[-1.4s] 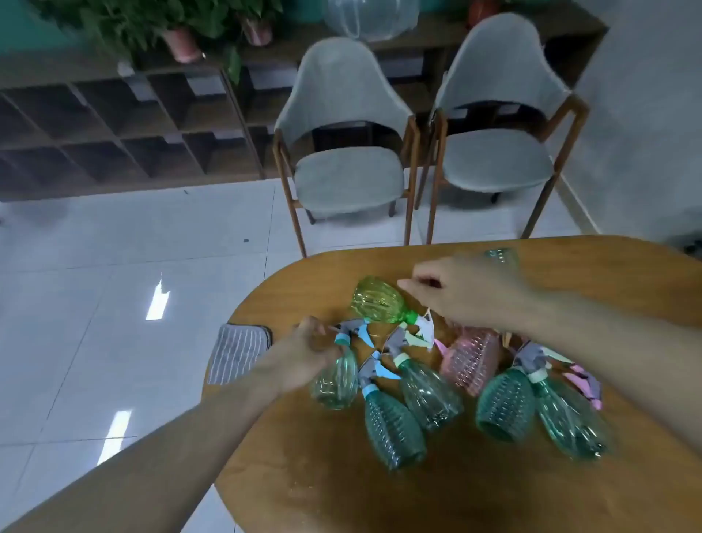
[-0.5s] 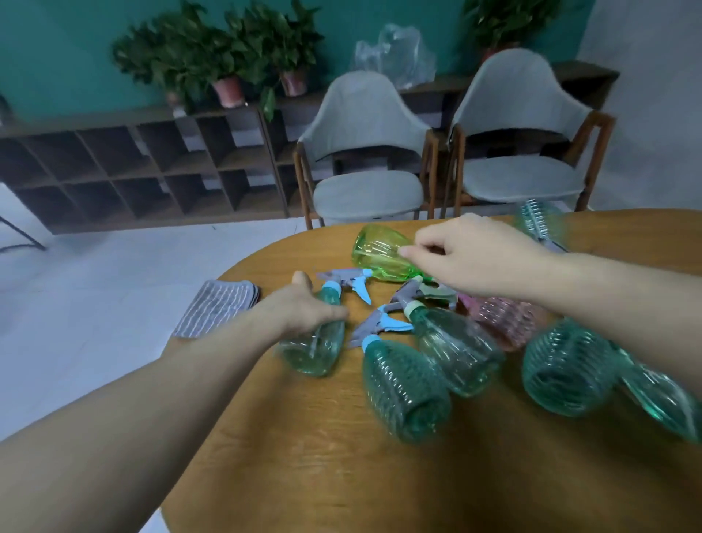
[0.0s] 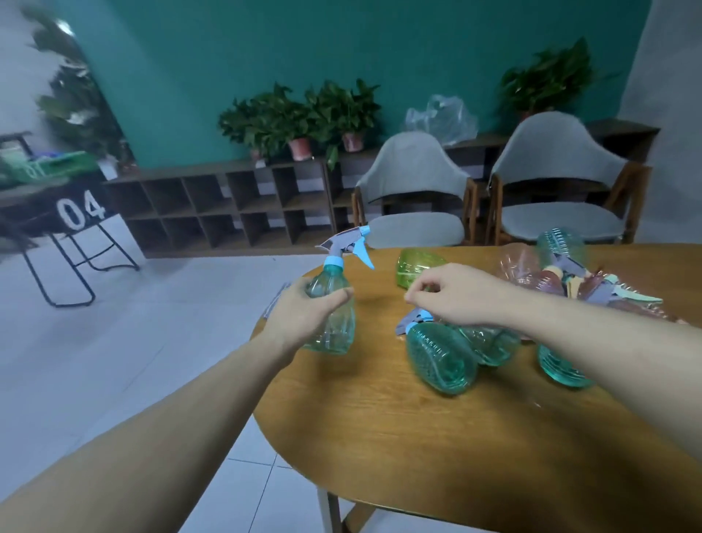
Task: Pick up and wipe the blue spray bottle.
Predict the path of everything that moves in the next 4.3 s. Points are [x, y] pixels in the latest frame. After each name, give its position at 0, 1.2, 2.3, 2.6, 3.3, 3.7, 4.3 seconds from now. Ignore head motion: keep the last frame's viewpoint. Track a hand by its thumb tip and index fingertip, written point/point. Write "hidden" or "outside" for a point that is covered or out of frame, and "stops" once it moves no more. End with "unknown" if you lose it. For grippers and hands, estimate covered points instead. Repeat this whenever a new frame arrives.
smooth teal spray bottle with blue trigger: [332, 308] [307, 287] [568, 330] [558, 337] [564, 354] [579, 361] [595, 373]
gray striped cloth: [274, 301] [347, 280] [593, 268] [636, 303] [662, 334] [659, 305] [640, 322]
left hand: [354, 288]/[334, 290] [329, 274]/[296, 262] [613, 341]/[548, 257] [605, 346]/[535, 277] [609, 339]/[540, 284] [621, 364]/[564, 292] [648, 344]/[593, 314]
right hand: [403, 292]/[408, 306] [341, 255]/[337, 258] [635, 304]/[590, 228] [666, 349]/[638, 260] [684, 299]/[633, 269] [671, 259]/[662, 283] [651, 346]/[633, 273]

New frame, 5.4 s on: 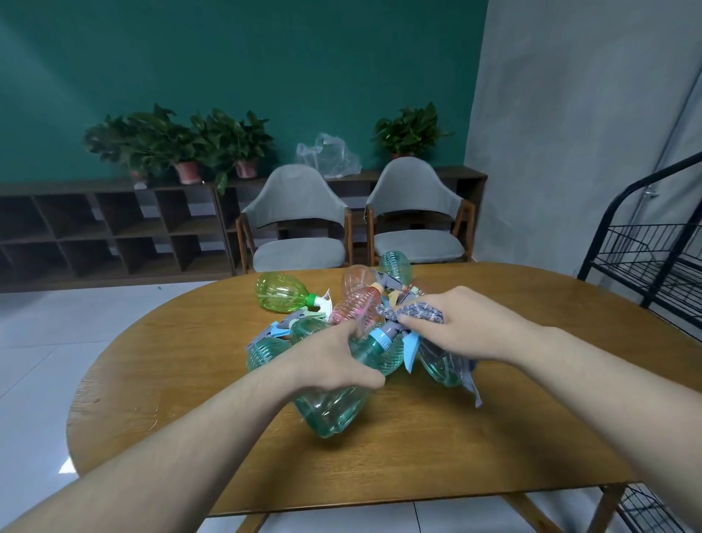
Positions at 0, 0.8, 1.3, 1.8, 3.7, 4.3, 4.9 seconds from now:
smooth teal spray bottle with blue trigger: [344, 387] [355, 382] [353, 378] [363, 370] [360, 374] [340, 339] [341, 365]
gray striped cloth: [430, 324] [434, 344] [430, 335] [384, 310] [339, 300] [387, 283] [329, 319]
left hand: [381, 383]/[365, 345] [389, 365]/[379, 337] [378, 353]/[376, 347] [350, 341]/[381, 338] [346, 325]/[363, 340] [327, 294]/[356, 317] [332, 307]/[351, 315]
right hand: [399, 313]/[403, 320] [418, 285]/[400, 299] [454, 294]/[430, 305] [400, 266]/[376, 291] [339, 271]/[342, 309] [412, 248]/[388, 264] [333, 316]/[328, 289]

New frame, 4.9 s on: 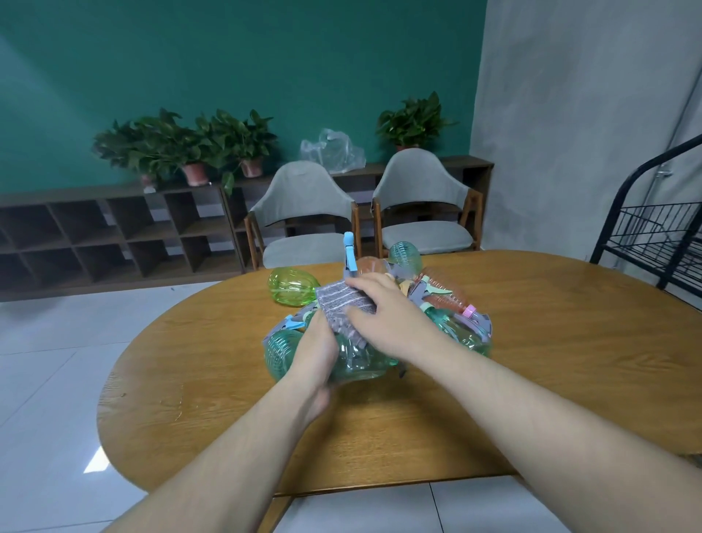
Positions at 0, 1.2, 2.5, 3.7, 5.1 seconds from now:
smooth teal spray bottle with blue trigger: [358, 352] [359, 355] [352, 351] [331, 345] [333, 351]
gray striped cloth: [344, 308] [351, 315] [363, 314] [343, 349] [348, 348]
left hand: [347, 296]/[365, 303] [351, 293]/[369, 300] [344, 299]/[369, 316] [327, 302]/[358, 317] [334, 309]/[361, 326]
right hand: [348, 303]/[342, 279] [341, 309]/[341, 276] [373, 285]/[358, 274] [349, 323]/[331, 300] [353, 324]/[336, 301]

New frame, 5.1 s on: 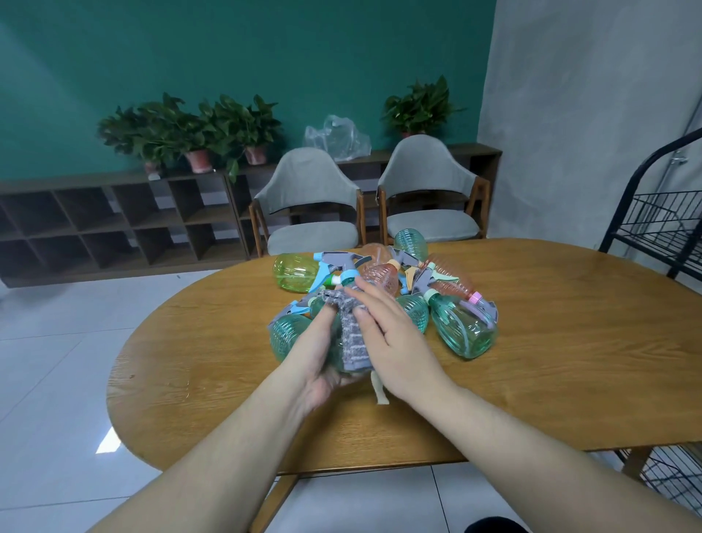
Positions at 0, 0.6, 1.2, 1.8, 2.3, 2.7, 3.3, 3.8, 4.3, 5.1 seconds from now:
smooth teal spray bottle with blue trigger: [338, 335] [344, 345] [330, 329] [346, 346] [324, 312] [336, 348] [332, 349] [327, 340] [358, 345] [321, 343]
gray striped cloth: [353, 332] [350, 319] [347, 338] [351, 307] [335, 334] [349, 338] [345, 330] [344, 341] [364, 299] [343, 355]
left hand: [340, 293]/[367, 311] [350, 303]/[373, 312] [329, 287]/[361, 300] [347, 301]/[371, 308] [326, 284]/[354, 311] [335, 304]/[364, 324] [331, 314]/[357, 313] [330, 292]/[361, 314] [350, 305]/[373, 320] [326, 293]/[357, 318]
right hand: [358, 308]/[342, 284] [351, 306]/[349, 276] [353, 321]/[336, 291] [352, 302]/[344, 274] [347, 356]/[323, 333] [347, 315]/[333, 292] [338, 326]/[329, 296] [347, 338]/[329, 312] [372, 273]/[366, 261] [340, 342]/[325, 314]

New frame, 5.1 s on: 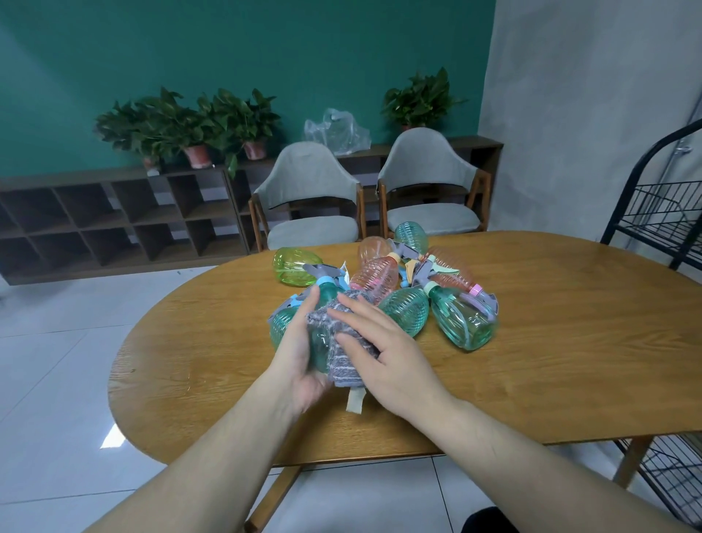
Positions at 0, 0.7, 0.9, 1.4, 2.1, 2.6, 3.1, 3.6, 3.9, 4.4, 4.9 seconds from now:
smooth teal spray bottle with blue trigger: [320, 335] [340, 344] [323, 337] [326, 322] [333, 329] [329, 313] [350, 295] [388, 266] [457, 236] [554, 227] [588, 225]
gray striped cloth: [342, 346] [346, 322] [340, 342] [346, 339] [346, 312] [348, 317] [380, 317] [425, 321] [518, 282] [602, 265] [600, 266]
left hand: [325, 285]/[357, 310] [339, 301]/[367, 315] [323, 298]/[355, 303] [321, 294]/[352, 304] [322, 300]/[353, 304] [331, 271]/[357, 288] [334, 257]/[373, 273] [407, 245]/[372, 241] [474, 212]/[434, 215] [577, 219]/[540, 211] [609, 230]/[577, 216]
right hand: [339, 334]/[325, 305] [344, 305]/[335, 278] [338, 337]/[324, 303] [350, 334]/[329, 311] [343, 295]/[336, 268] [340, 310]/[343, 275] [406, 271]/[357, 273] [421, 282]/[404, 287] [523, 247]/[514, 256] [610, 242]/[605, 249] [614, 246]/[603, 248]

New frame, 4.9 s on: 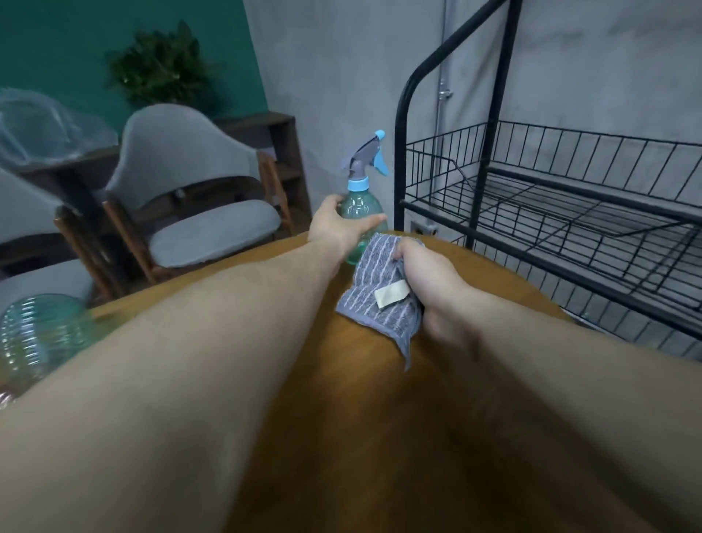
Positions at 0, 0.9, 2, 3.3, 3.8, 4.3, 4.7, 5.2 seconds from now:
gray striped cloth: [383, 293] [100, 406] hidden hidden hidden hidden hidden hidden
left hand: [387, 219]/[348, 203] [37, 260]/[50, 269] unknown
right hand: [392, 253]/[379, 261] [101, 283]/[65, 319] unknown

